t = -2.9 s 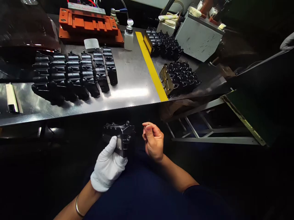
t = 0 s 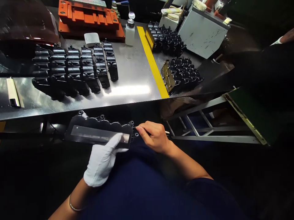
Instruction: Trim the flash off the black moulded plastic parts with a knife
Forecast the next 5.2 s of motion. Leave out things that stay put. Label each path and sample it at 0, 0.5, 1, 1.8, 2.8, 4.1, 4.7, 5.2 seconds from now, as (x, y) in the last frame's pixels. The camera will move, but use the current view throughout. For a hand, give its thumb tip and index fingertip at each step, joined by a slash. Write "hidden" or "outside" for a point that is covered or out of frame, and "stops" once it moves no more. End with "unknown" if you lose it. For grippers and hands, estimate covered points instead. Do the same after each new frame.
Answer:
black moulded plastic part: (101, 131) (100, 132) (107, 133) (119, 135) (122, 130) (124, 154) (125, 148) (127, 147)
slim craft knife: (152, 130) (151, 131) (154, 129) (159, 125) (144, 125) (143, 139) (145, 127) (144, 133)
left hand: (124, 137)/(122, 133) (123, 146)/(118, 135) unknown
right hand: (138, 128)/(138, 134) (137, 128)/(136, 133) (138, 136)/(140, 138) (142, 142)/(149, 139) (134, 132)/(131, 120) (136, 142)/(128, 137) (139, 128)/(138, 135) (134, 134)/(134, 140)

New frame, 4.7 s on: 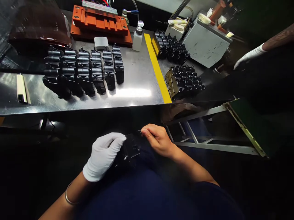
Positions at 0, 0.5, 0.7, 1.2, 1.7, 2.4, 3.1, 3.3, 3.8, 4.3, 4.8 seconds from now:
black moulded plastic part: (129, 150) (130, 150) (131, 151) (132, 153) (130, 151) (131, 152) (129, 144) (127, 139) (124, 142) (125, 142) (127, 139)
slim craft knife: (149, 131) (148, 137) (149, 138) (154, 141) (150, 138) (152, 142) (152, 137) (150, 136) (153, 130) (149, 133) (151, 133)
left hand: (125, 137)/(126, 142) (124, 139)/(127, 143) (126, 138)/(128, 142) (128, 138)/(128, 143) (126, 135)/(126, 140) (129, 136)/(129, 143) (125, 128)/(125, 135) (125, 122)/(124, 132) (124, 119)/(124, 129) (123, 119)/(124, 130) (121, 122)/(121, 131)
right hand: (144, 131)/(142, 138) (139, 137)/(137, 143) (140, 139)/(138, 145) (145, 144)/(144, 151) (143, 142)/(142, 147) (138, 165)/(151, 154) (136, 150)/(148, 148) (142, 140)/(144, 145) (139, 128)/(140, 132) (138, 135)/(137, 140) (140, 138)/(142, 144)

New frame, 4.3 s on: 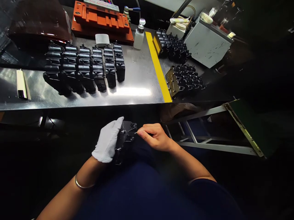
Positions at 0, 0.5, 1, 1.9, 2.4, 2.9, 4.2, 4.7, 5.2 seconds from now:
black moulded plastic part: (125, 140) (127, 137) (128, 138) (137, 81) (129, 61) stops
black moulded plastic part: (173, 82) (173, 82) (173, 82) (173, 82) (176, 80) (142, 98) (130, 120) stops
slim craft knife: (149, 131) (151, 131) (151, 136) (150, 88) (163, 69) (157, 109) (155, 111) stops
left hand: (123, 117)/(124, 128) (121, 119)/(122, 128) (119, 121)/(120, 127) (117, 86)/(117, 86) (122, 94)/(122, 97) (134, 96)/(133, 95) (127, 119)/(129, 115) stops
right hand: (138, 132)/(137, 138) (140, 135)/(142, 142) (141, 152)/(144, 145) (139, 90)/(143, 81) (155, 66)/(155, 63) (149, 106)/(150, 105) (140, 109)/(143, 112) stops

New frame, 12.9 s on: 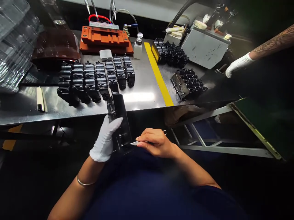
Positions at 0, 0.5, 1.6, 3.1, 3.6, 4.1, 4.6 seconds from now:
black moulded plastic part: (119, 122) (125, 147) (124, 148) (132, 137) (127, 138) (134, 147) (130, 142)
slim craft knife: (147, 139) (157, 112) (153, 121) (164, 130) (164, 131) (162, 133) (158, 132)
left hand: (123, 118)/(122, 114) (128, 138)/(132, 128) (130, 142)/(134, 134) (134, 148)/(128, 129) (128, 143)/(123, 131) (126, 150)/(132, 139) (128, 147)/(129, 133)
right hand: (138, 144)/(136, 142) (148, 112)/(147, 113) (145, 118)/(140, 121) (145, 146)/(158, 139) (154, 132)/(154, 137) (151, 134)/(155, 141) (145, 161)/(153, 140)

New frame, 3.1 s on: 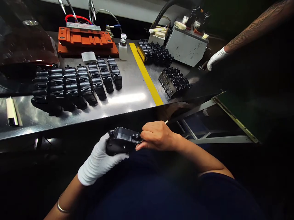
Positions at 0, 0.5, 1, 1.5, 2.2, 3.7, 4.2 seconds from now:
black moulded plastic part: (123, 141) (117, 143) (124, 152) (121, 148) (123, 148) (112, 138) (115, 139)
slim craft knife: (154, 131) (153, 132) (151, 134) (148, 133) (146, 133) (140, 129) (141, 130)
left hand: (125, 153)/(118, 134) (119, 148)/(113, 136) (117, 156)/(121, 145) (119, 153)/(119, 138) (119, 149)/(124, 140) (113, 137)/(116, 131) (114, 143)/(117, 134)
right hand: (135, 150)/(148, 141) (143, 135)/(144, 139) (141, 137)/(146, 142) (135, 166)/(143, 142) (129, 159)/(143, 141) (137, 128)/(132, 125) (136, 128)/(135, 129)

